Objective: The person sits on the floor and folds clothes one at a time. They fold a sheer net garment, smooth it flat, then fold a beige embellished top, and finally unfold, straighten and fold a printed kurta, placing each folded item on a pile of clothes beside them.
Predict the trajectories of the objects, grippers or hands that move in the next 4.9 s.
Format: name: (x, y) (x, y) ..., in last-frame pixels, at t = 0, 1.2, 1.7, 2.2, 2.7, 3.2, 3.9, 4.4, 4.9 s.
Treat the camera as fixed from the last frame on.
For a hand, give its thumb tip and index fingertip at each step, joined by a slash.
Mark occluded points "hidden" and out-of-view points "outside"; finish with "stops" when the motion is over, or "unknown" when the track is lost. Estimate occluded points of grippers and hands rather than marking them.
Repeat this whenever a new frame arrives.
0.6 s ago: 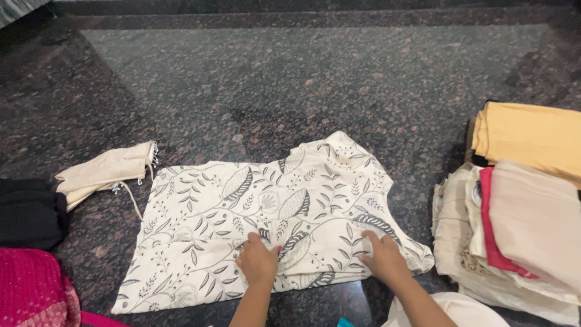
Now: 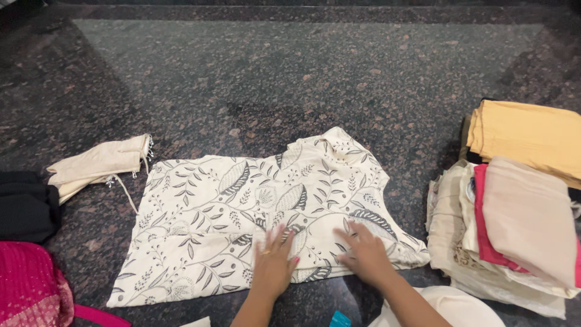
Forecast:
white leaf-print kurta: (268, 221) (267, 227) (278, 221) (269, 226) (273, 233) (280, 262) (283, 265) (288, 258) (280, 256)
left hand: (293, 253)/(287, 228) (247, 215)/(244, 193) (240, 219)/(237, 200) (208, 220)/(209, 200) (171, 221)/(175, 214) (161, 272)/(170, 264) (206, 251)/(206, 246) (294, 281)/(287, 248) (275, 227)/(284, 226)
right hand: (343, 258)/(340, 228) (332, 148)/(332, 144) (333, 124)/(338, 121) (325, 150)/(303, 131) (344, 164)/(338, 156) (383, 216)/(379, 202) (409, 214)/(419, 209) (413, 196)/(411, 195) (342, 229)/(331, 221)

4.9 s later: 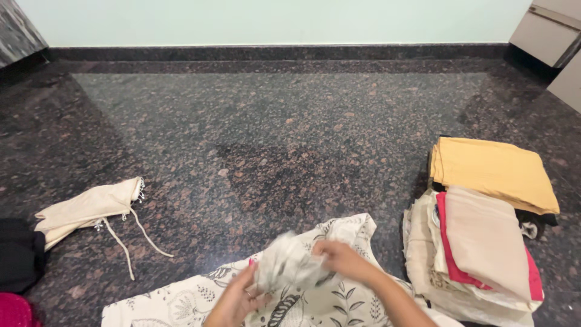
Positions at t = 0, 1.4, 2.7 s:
left hand: (263, 261)/(272, 261) (292, 294)/(288, 285) (242, 272)/(231, 258)
right hand: (326, 260)/(316, 252) (369, 246)/(375, 237) (310, 280)/(306, 247)

